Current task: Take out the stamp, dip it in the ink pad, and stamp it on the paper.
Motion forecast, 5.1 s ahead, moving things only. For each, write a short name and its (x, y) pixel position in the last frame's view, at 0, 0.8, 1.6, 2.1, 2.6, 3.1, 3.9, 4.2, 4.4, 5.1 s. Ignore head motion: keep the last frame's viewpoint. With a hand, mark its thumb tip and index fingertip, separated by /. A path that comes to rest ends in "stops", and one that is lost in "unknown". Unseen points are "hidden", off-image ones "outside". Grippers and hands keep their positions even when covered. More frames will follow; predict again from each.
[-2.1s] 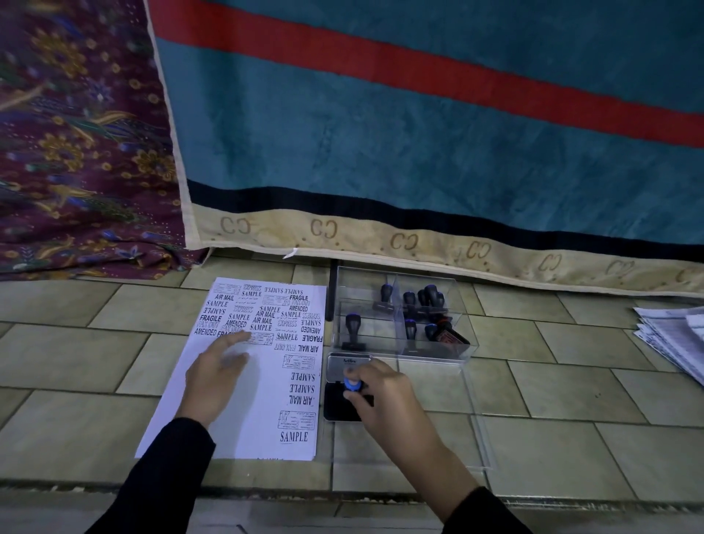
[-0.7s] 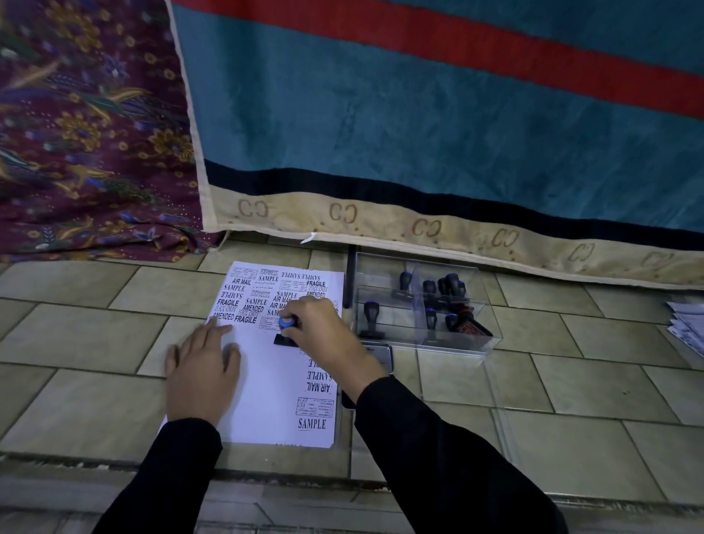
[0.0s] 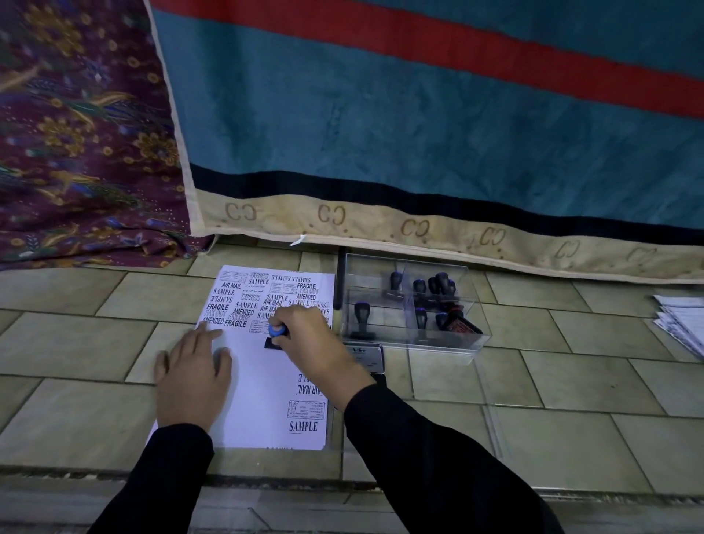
black rubber stamp with blue cap: (275, 336) (401, 303) (389, 321) stops
black rubber stamp with blue cap: (395, 284) (395, 284) hidden hidden hidden (388, 270) (364, 380) (365, 379) (363, 385) (281, 334)
left hand: (223, 353)/(218, 337) (221, 354)/(218, 337) (222, 354)/(218, 336) (222, 354)/(218, 338) (221, 353)/(219, 336) (234, 354)/(218, 331) (356, 411)/(338, 355) (358, 410)/(337, 355) (331, 384)/(315, 340) (239, 354)/(231, 333)
right hand: (285, 333)/(278, 333) (400, 296)/(401, 284) (400, 289)/(392, 292) (398, 276)/(391, 270) (395, 275)/(388, 269) (392, 265)/(394, 253) (360, 379)/(358, 365) (363, 374)/(368, 371) (362, 381)/(364, 378) (282, 327)/(283, 316)

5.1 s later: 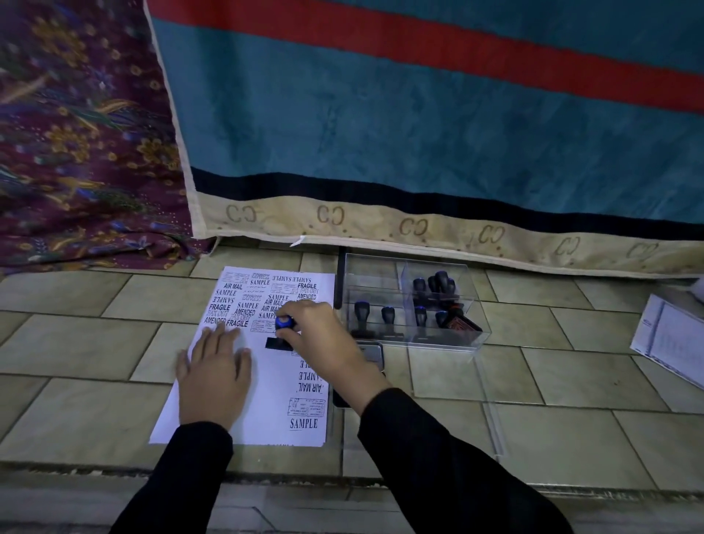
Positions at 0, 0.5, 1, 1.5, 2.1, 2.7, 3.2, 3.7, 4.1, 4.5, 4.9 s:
black rubber stamp with blue cap: (282, 333) (273, 339) (268, 345) (290, 316) (388, 305) (374, 312) stops
black rubber stamp with indigo cap: (433, 285) (433, 285) (433, 285) (433, 285) (435, 285) (436, 285) (434, 280) (404, 309) (364, 373) (362, 370) (362, 380)
left hand: (241, 353)/(233, 333) (241, 353)/(232, 333) (242, 354)/(234, 334) (242, 351)/(234, 333) (240, 354)/(234, 333) (241, 353)/(234, 333) (243, 353)/(236, 335) (230, 336)/(231, 319) (342, 382)/(323, 335) (361, 407)/(337, 345) (361, 407)/(335, 341)
right hand: (282, 325)/(283, 315) (274, 334)/(277, 330) (282, 339)/(278, 343) (291, 314)/(288, 299) (386, 299)/(390, 295) (448, 273)/(442, 265) (441, 275)/(441, 268) (397, 309)/(397, 292) (357, 373)/(354, 355) (356, 368)/(355, 352) (355, 381)/(352, 362)

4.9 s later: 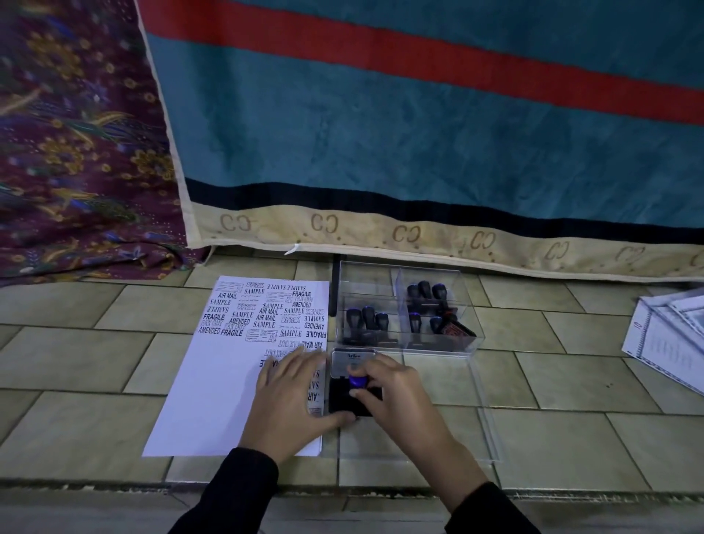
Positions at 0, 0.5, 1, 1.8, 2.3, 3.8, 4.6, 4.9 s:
black rubber stamp with indigo cap: (357, 388) (297, 354) (278, 360) (277, 363) (367, 301) (372, 321) stops
rubber stamp with labeled dark blue cap: (425, 291) (425, 291) (425, 291) (425, 291) (425, 291) hidden (423, 287) (431, 275)
left hand: (356, 415)/(330, 349) (222, 364)/(207, 344) (222, 363)/(207, 343) (223, 364)/(209, 352) (223, 366)/(207, 351) (224, 364)/(208, 350) (225, 363)/(210, 349) (222, 363)/(210, 343)
right hand: (350, 389)/(347, 370) (296, 355)/(295, 335) (277, 357)/(275, 338) (277, 360)/(272, 344) (362, 296)/(366, 287) (428, 286)/(427, 288) (426, 279)/(425, 277) (430, 266)/(432, 261)

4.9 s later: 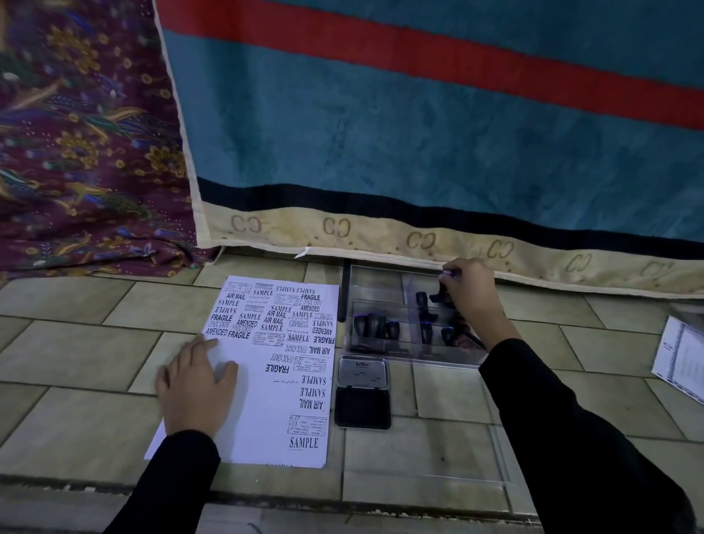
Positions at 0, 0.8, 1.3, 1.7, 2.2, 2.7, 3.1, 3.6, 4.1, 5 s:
rubber stamp with labeled dark blue cap: (445, 284) (370, 389) (366, 407) (367, 402) (299, 374) (278, 378) (278, 384) (279, 382) (380, 260) (362, 298)
left hand: (228, 366)/(216, 344) (362, 427)/(341, 365) (362, 428)/(343, 371) (312, 378)/(302, 351) (229, 373)/(217, 351) stops
right hand: (444, 274)/(446, 269) (363, 388)/(362, 365) (360, 401)/(364, 391) (360, 396)/(364, 386) (298, 366)/(296, 351) (279, 368)/(279, 356) (283, 379)/(282, 374) (284, 378)/(283, 373) (383, 253)/(387, 244) (435, 278)/(425, 279)

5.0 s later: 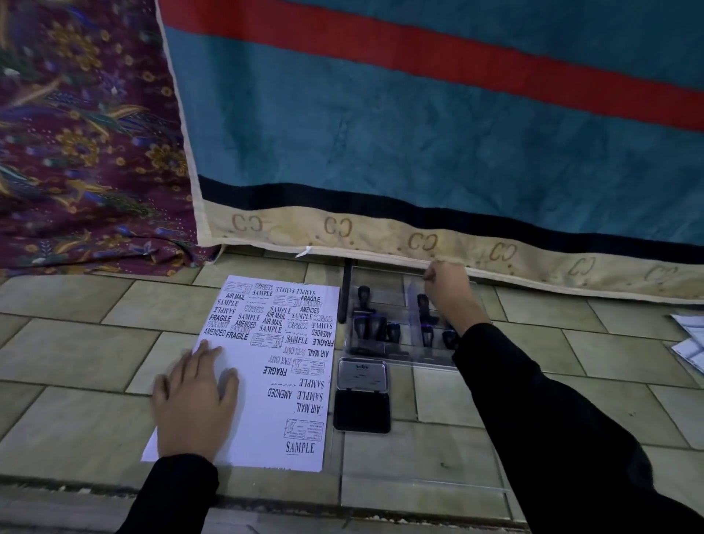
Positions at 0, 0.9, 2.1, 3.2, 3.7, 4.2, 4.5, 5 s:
rubber stamp with labeled light blue cap: (424, 305) (416, 299) (360, 399) (279, 386) (278, 395) (276, 398) (300, 354) (390, 286)
left hand: (230, 373)/(217, 354) (303, 379)/(298, 349) (362, 432)/(344, 364) (218, 364)/(212, 344) stops
right hand: (437, 281)/(426, 281) (419, 294)/(425, 280) (355, 398)/(359, 386) (281, 383)/(273, 366) (281, 388)/(272, 377) (281, 396)/(271, 379) (303, 349)/(304, 324) (392, 278)/(397, 267)

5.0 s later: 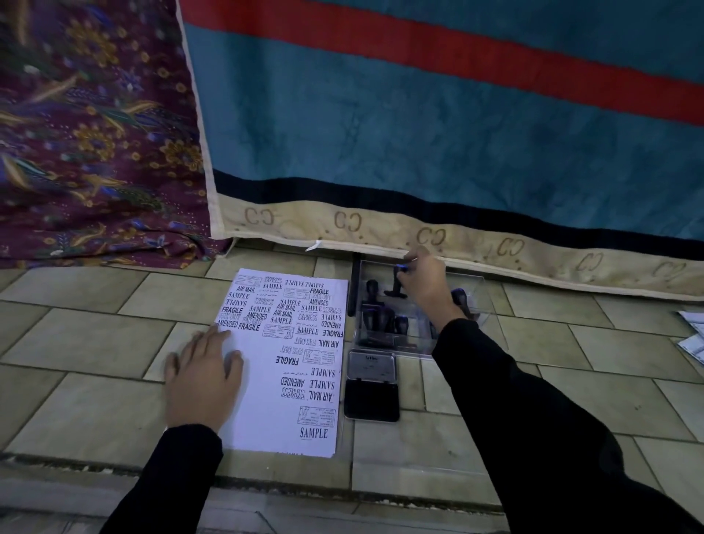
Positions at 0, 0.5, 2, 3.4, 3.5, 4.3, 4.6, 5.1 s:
rubber stamp with labeled light blue cap: (398, 280) (393, 290) stops
black rubber stamp with purple cap: (460, 299) (460, 299) (398, 350) (374, 391) (372, 392) (289, 381) (287, 388) (284, 393)
left hand: (234, 357)/(226, 337) (233, 356)/(226, 337) (258, 358)/(225, 331) (372, 423)/(351, 366) (372, 424)/(351, 360) (244, 351)/(227, 332) stops
right hand: (401, 272)/(405, 261) (401, 280)/(396, 280) (392, 353)/(394, 327) (363, 393)/(371, 376) (363, 396)/(369, 378) (283, 381)/(287, 358) (281, 389)/(283, 365) (283, 394)/(282, 375)

